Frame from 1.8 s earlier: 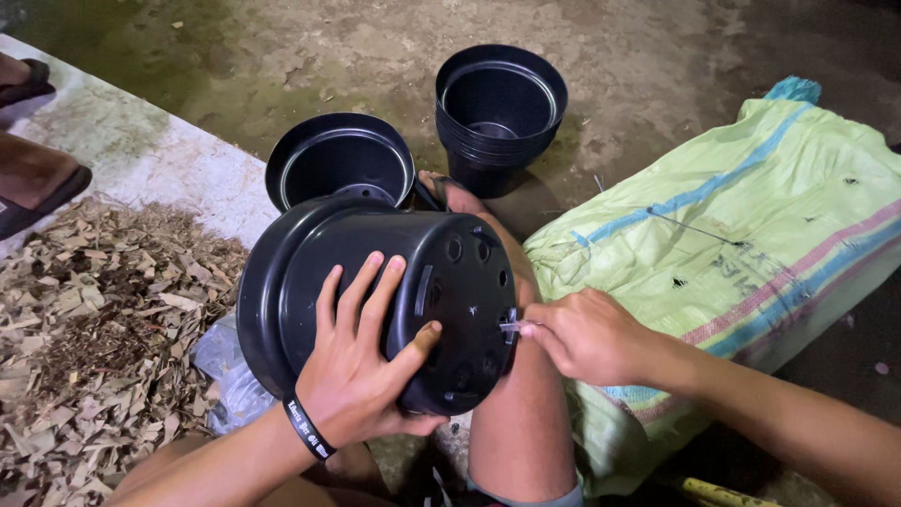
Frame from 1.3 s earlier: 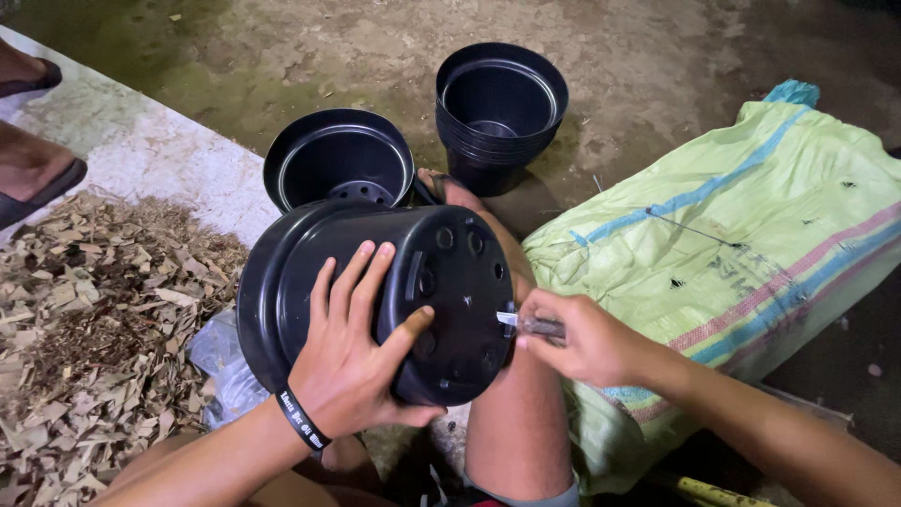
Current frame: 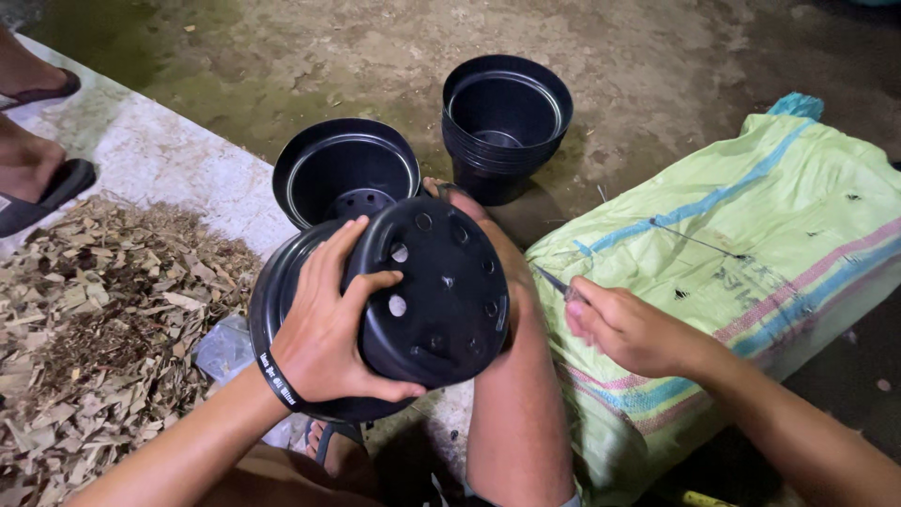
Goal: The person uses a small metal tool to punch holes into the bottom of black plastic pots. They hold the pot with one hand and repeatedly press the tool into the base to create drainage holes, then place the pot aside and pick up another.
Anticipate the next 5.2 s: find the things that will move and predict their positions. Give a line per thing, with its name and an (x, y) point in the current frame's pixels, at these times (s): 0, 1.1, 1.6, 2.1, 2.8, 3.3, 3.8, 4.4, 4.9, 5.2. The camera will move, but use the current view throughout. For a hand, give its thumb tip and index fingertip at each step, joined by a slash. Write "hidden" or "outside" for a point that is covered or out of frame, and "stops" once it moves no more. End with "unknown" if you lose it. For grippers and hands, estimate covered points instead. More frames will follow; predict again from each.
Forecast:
black plastic pot: (386, 303) (407, 303) (397, 301) (394, 303) (395, 300) (389, 301) (393, 292) (391, 296) (397, 291) (397, 292)
small metal knife: (560, 287) (542, 254) (542, 312) (522, 307) (531, 292) (532, 292) (525, 295) (535, 313) stops
left hand: (418, 387)/(396, 272) (411, 397)/(390, 232) (396, 397)/(401, 269) (411, 397)/(410, 283) (424, 391)/(420, 277) (440, 402)/(444, 299) (438, 404)/(451, 307) (435, 413)/(449, 323) (438, 412)/(464, 355) (444, 412)/(457, 341)
right hand: (566, 306)/(566, 310) (538, 280)/(540, 257) (569, 331)/(563, 310) (578, 322)/(539, 285) (553, 306)/(557, 291) (562, 307)/(563, 298) (566, 312)/(552, 287) (542, 306)/(549, 326) (549, 324)/(557, 333) (551, 318)/(556, 333)

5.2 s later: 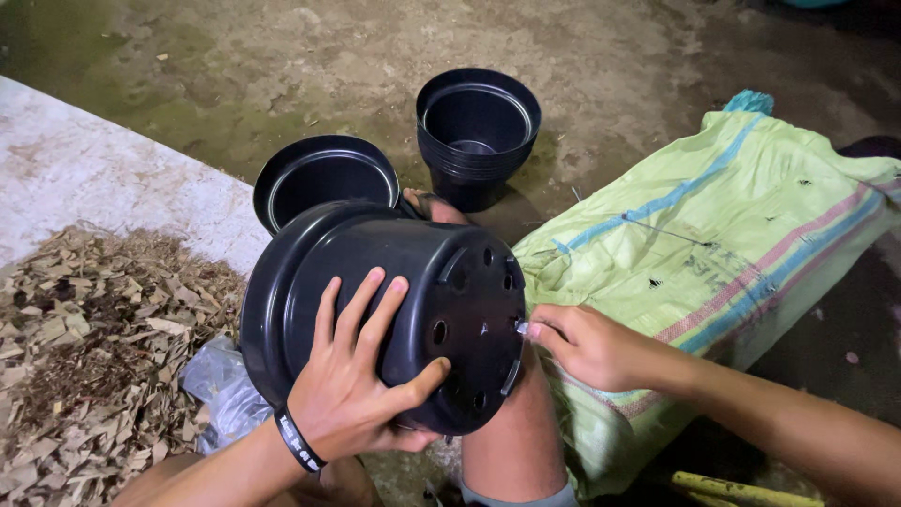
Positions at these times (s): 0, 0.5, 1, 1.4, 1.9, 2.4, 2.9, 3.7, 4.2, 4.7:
small metal knife: (525, 328) (558, 337) (548, 348) (548, 344) (535, 349) (528, 344) (513, 334) (541, 341) (521, 345) (540, 333)
left hand: (437, 435)/(447, 363) (438, 440)/(443, 358) (445, 437)/(453, 376) (440, 429)/(455, 389) (427, 450)/(450, 385) (433, 447)/(451, 386) (421, 442)/(432, 348) (435, 451)/(438, 371) (430, 449)/(444, 373) (409, 418)/(396, 308)
right hand: (538, 330)/(544, 344) (567, 343)/(575, 344) (556, 348)/(550, 361) (553, 340)/(548, 360) (542, 362)/(550, 361) (535, 353)/(534, 365) (555, 358)/(533, 327) (546, 337)/(537, 356) (534, 363)/(535, 352) (569, 354)/(553, 333)

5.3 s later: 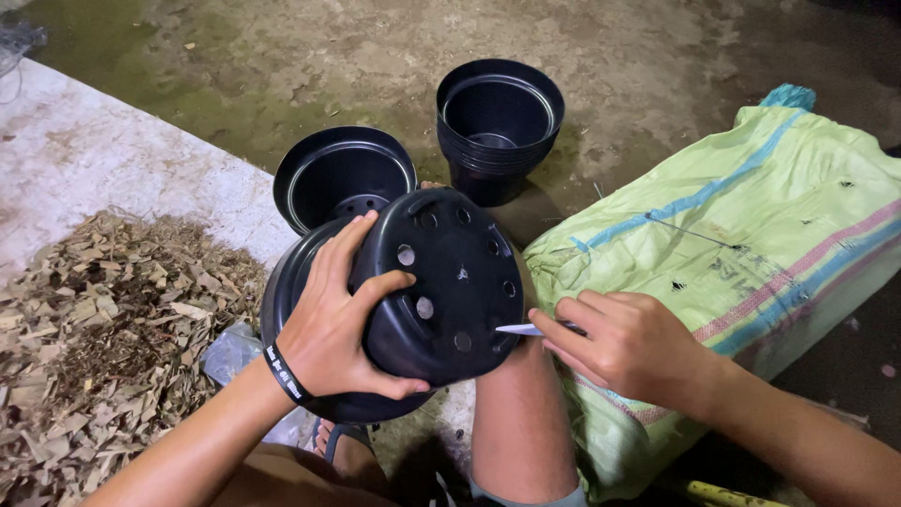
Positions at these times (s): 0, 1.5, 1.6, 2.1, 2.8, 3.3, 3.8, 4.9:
black plastic pot: (397, 300) (393, 301) (391, 297) (395, 293) (391, 264) (396, 270) (398, 268) (404, 270)
small metal knife: (529, 330) (512, 312) (517, 317) (518, 323) (526, 323) (525, 316) (529, 326) (533, 321)
left hand: (421, 384)/(409, 273) (441, 383)/(429, 282) (448, 392)/(442, 299) (450, 396)/(450, 307) (458, 357)/(472, 338) (454, 373)/(466, 339) (455, 365)/(465, 339) (441, 381)/(440, 322)
right hand: (558, 348)/(537, 314) (561, 330)/(533, 298) (551, 337)/(542, 318) (557, 344)/(543, 316) (539, 328)/(542, 340) (537, 332)/(542, 318) (532, 329)/(530, 341) (546, 319)/(545, 345)

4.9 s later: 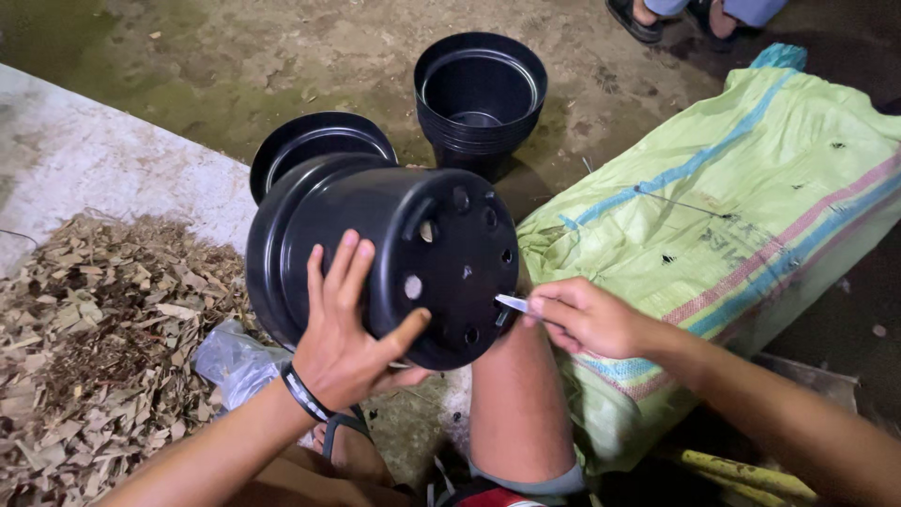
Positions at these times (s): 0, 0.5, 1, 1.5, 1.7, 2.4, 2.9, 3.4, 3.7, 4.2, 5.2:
black plastic pot: (384, 262) (311, 271) (290, 210) (241, 18) (267, 116) (208, 133) (203, 146) (210, 137) (221, 134) (229, 132) (218, 130)
black plastic pot: (480, 89) (480, 89) (480, 89) (480, 89) (480, 89) (447, 77) (454, 80) (468, 77) (457, 82) (465, 83) (471, 35)
stack of black plastic pots: (473, 139) (473, 139) (473, 139) (473, 139) (473, 139) (401, 117) (405, 121) (418, 118) (414, 117) (424, 117) (458, 101)
small metal knife: (522, 306) (566, 253) (496, 157) (347, 181) (301, 188) (442, 109) (447, 111) (459, 109) (448, 112) (467, 108) (466, 68)
left hand: (429, 372)/(424, 314) (387, 340)/(331, 242) (316, 274)/(180, 211) (245, 195)/(185, 174) (235, 190)/(185, 172) (270, 196)/(243, 175) (282, 202)/(261, 184) (288, 200)/(270, 185) (294, 209)/(275, 193) stops
right hand: (535, 303)/(535, 330) (553, 271)/(552, 270) (469, 176)/(463, 173) (294, 100)/(298, 73) (308, 175)/(308, 159) (441, 117)/(448, 107) (457, 121)/(458, 118) (469, 121)/(470, 115) (451, 120)/(454, 119) (457, 119)/(462, 118) (460, 62)/(464, 66)

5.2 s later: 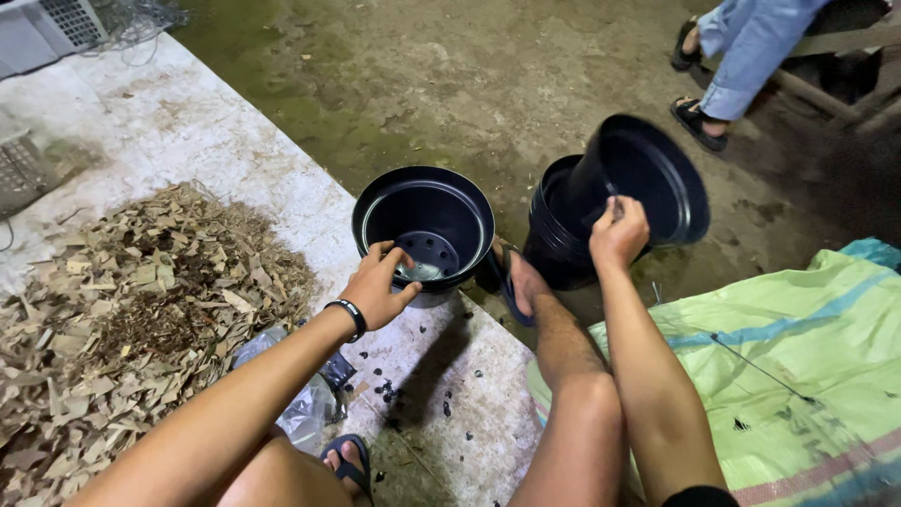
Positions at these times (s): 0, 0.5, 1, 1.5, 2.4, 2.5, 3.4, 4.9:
black plastic pot: (422, 231) (538, 288) stops
black plastic pot: (636, 183) (560, 201) (494, 285) (514, 405) (549, 435) (550, 435) (536, 411) (539, 404)
small metal knife: (615, 204) (688, 282) (639, 328) (662, 332) (641, 413) (645, 413) (628, 407) (647, 418)
left hand: (418, 287)/(408, 265) (443, 324)/(394, 220) (430, 395)/(373, 256) (442, 430)/(455, 334) outside/(526, 410) outside/(532, 418) outside/(546, 451) outside/(548, 463)
right hand: (612, 198)/(613, 202) (672, 252)/(665, 266) (607, 311)/(600, 316) (636, 342)/(647, 326) (662, 446)/(662, 424) (663, 449)/(665, 428) (646, 431)/(652, 437) (661, 441)/(655, 412)

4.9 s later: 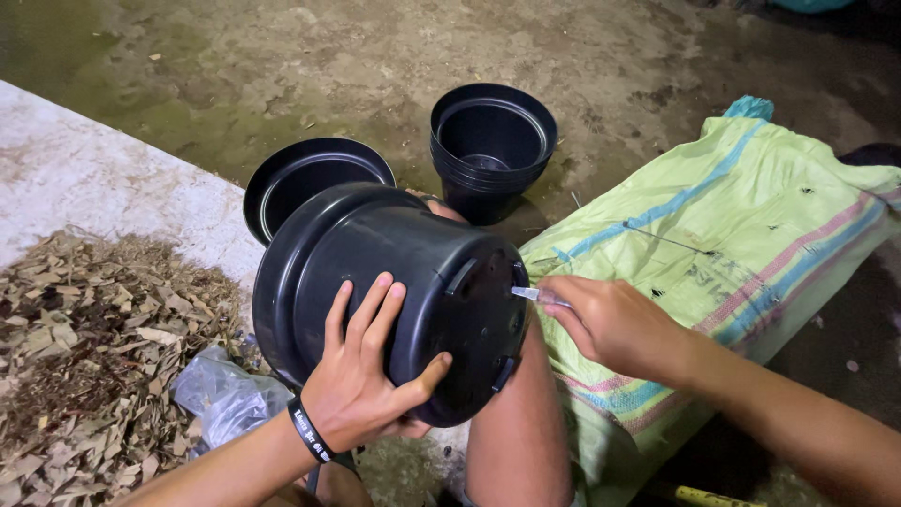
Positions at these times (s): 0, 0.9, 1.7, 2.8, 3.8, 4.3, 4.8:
black plastic pot: (391, 303) (391, 299) (405, 302) (397, 332) (385, 331) (389, 321) (388, 334)
small metal knife: (536, 294) (533, 303) (522, 289) (501, 281) (505, 285) (511, 288) (525, 308)
left hand: (431, 421)/(448, 360) (425, 423)/(452, 371) (423, 425)/(440, 348) (434, 441)/(423, 308) (443, 447)/(441, 327) (436, 444)/(425, 322) (395, 408)/(375, 272)
right hand: (551, 309)/(543, 287) (536, 310)/(520, 303) (524, 288)/(532, 315) (508, 290)/(529, 263) (514, 284)/(520, 293) (535, 297)/(541, 291) (551, 323)/(535, 295)

